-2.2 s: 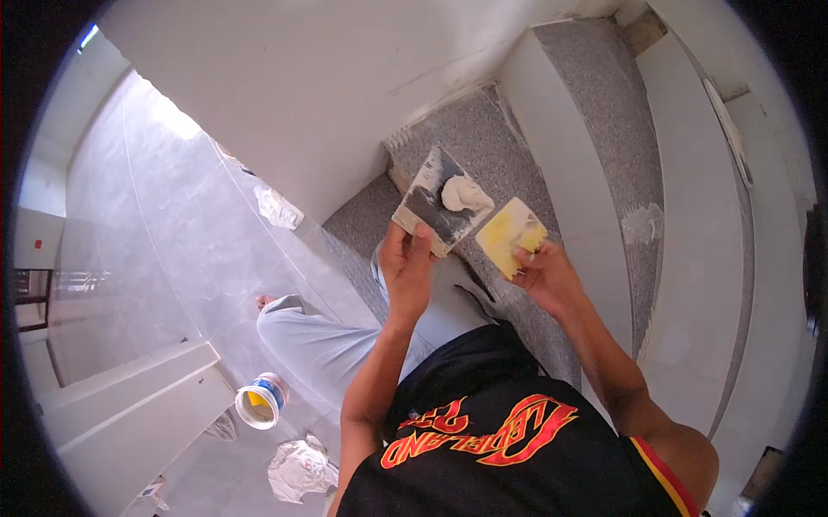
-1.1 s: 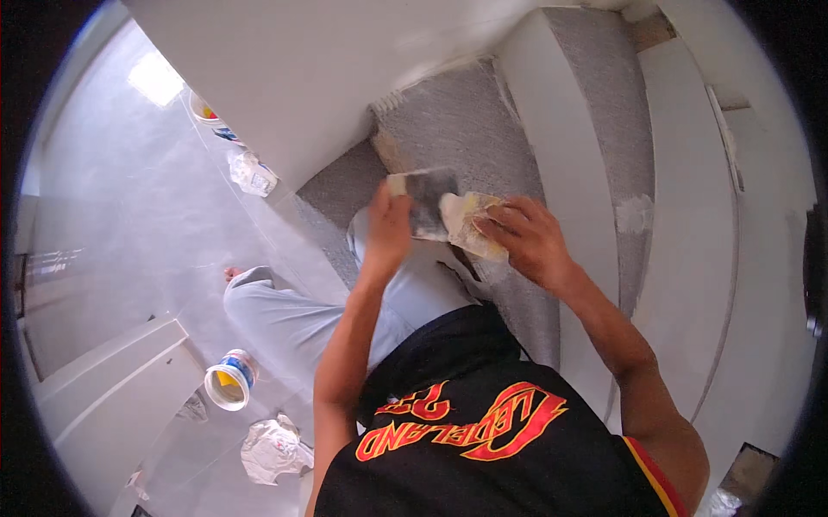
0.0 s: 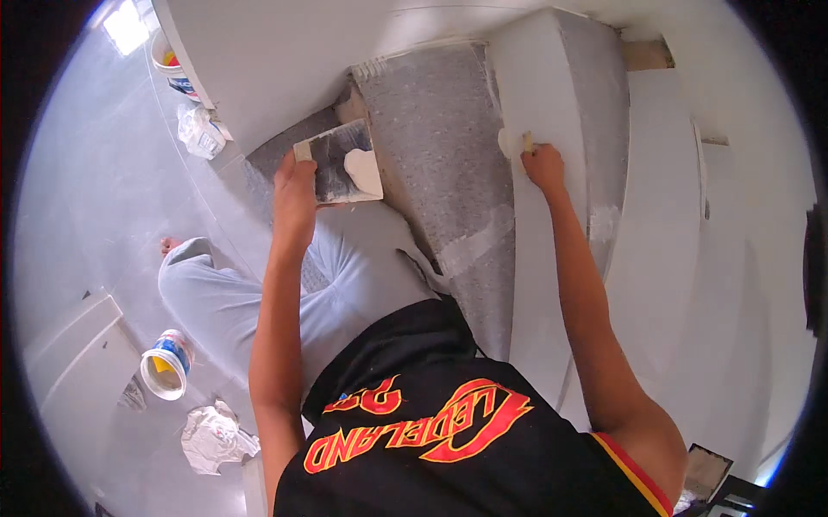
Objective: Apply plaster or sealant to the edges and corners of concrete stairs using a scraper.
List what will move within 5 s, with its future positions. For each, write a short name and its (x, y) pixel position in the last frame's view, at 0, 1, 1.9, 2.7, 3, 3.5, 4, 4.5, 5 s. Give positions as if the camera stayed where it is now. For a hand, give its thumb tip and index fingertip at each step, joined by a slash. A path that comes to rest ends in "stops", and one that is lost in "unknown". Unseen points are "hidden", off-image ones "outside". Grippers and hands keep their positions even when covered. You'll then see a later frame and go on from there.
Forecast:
wide metal scraper with plaster: (340, 164) (336, 170) (345, 170) (358, 173) (411, 200) (443, 221) (391, 175) (384, 181) (385, 181)
yellow plastic scraper: (528, 145) (499, 142) (515, 148) (505, 203) (515, 232) (507, 236) (533, 214) (507, 185) (520, 221)
left hand: (310, 156)/(316, 143) (308, 165)/(317, 154) (316, 163)/(329, 151) (325, 166)/(337, 157) (384, 186)/(396, 185) (426, 206)/(437, 200) (365, 165)/(376, 159) (358, 170)/(372, 163) (359, 172)/(373, 163)
right hand: (521, 151)/(529, 151) (501, 153)/(509, 154) (523, 161)/(524, 154) (520, 215)/(516, 208) (521, 248)/(516, 238) (523, 253)/(509, 229) (531, 220)/(535, 219) (499, 199)/(504, 197) (520, 227)/(525, 225)

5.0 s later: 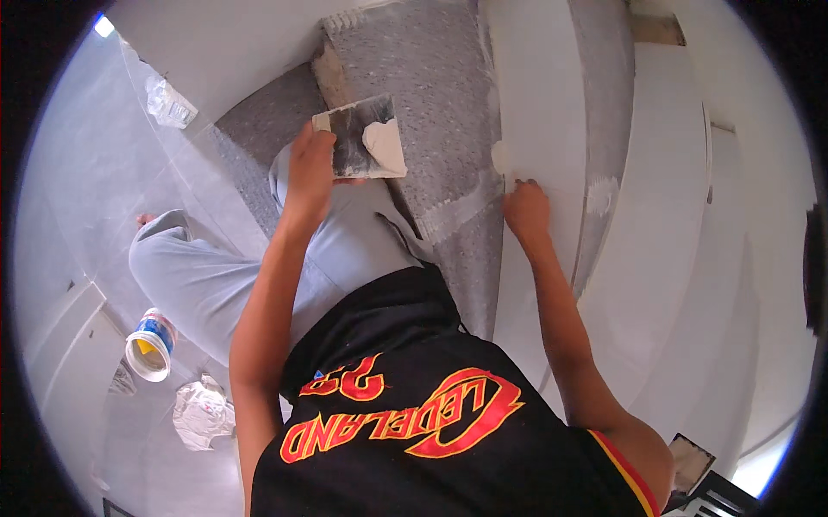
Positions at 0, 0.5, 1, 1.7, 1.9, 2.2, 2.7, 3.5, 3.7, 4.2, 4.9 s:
wide metal scraper with plaster: (361, 138) (362, 143) (366, 145) (366, 147) (385, 157) (425, 187) (390, 161) (376, 163) (379, 161) (393, 168) (358, 160)
yellow plastic scraper: (511, 185) (502, 178) (495, 190) (498, 193) (491, 246) (507, 217) (596, 177) (693, 178) hidden hidden hidden
left hand: (332, 129)/(348, 119) (332, 132)/(347, 123) (335, 136)/(349, 124) (332, 135)/(348, 130) (349, 144)/(362, 137) (396, 167)/(406, 172) (373, 158)/(382, 137) (349, 154)/(364, 138) (346, 150)/(362, 132) (361, 153)/(385, 135) (326, 150)/(348, 133)
right hand: (510, 191)/(515, 190) (504, 185)/(509, 185) (494, 200)/(499, 195) (512, 205)/(505, 196) (512, 249)/(506, 239) (512, 229)/(512, 208) (598, 197)/(597, 193) (698, 173)/(701, 185) (727, 165)/(724, 169) (471, 187)/(462, 146) (492, 137)/(496, 118)

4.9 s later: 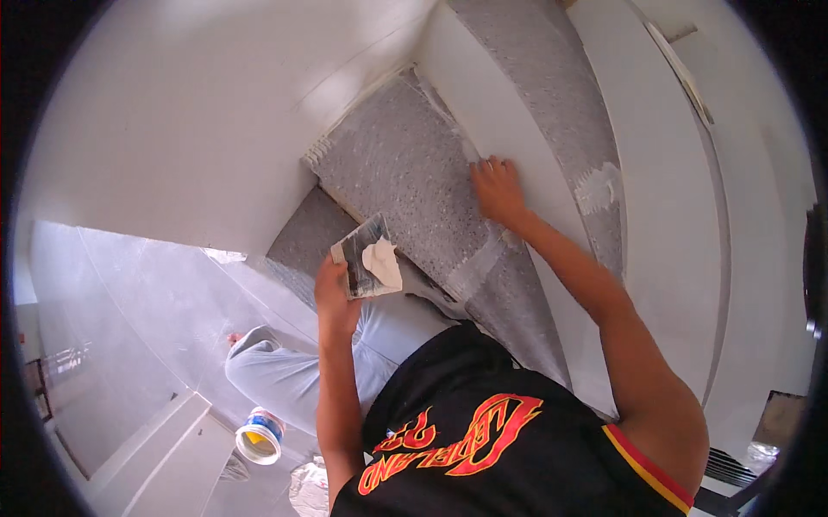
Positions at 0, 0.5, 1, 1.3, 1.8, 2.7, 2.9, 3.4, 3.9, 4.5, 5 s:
wide metal scraper with plaster: (367, 258) (367, 259) (370, 259) (369, 260) (371, 258) (390, 258) (385, 256) (396, 261) (357, 252) stops
left hand: (339, 261)/(352, 241) (340, 261)/(350, 240) (341, 260)/(353, 239) (341, 262)/(350, 241) (341, 258)/(349, 238) (366, 258)/(380, 243) (356, 254)/(371, 232) (366, 258)/(380, 238) (332, 258)/(342, 238) (326, 258)/(337, 241) (327, 263)/(338, 243)
right hand: (483, 182)/(478, 164) (487, 185)/(479, 166) (494, 184)/(485, 160) (482, 155)/(468, 132) (523, 245)/(515, 223) (473, 277)/(431, 247) (472, 263)/(436, 229) (460, 258)/(429, 227) (471, 185)/(458, 159) (483, 171)/(473, 151) (474, 147)/(461, 128)

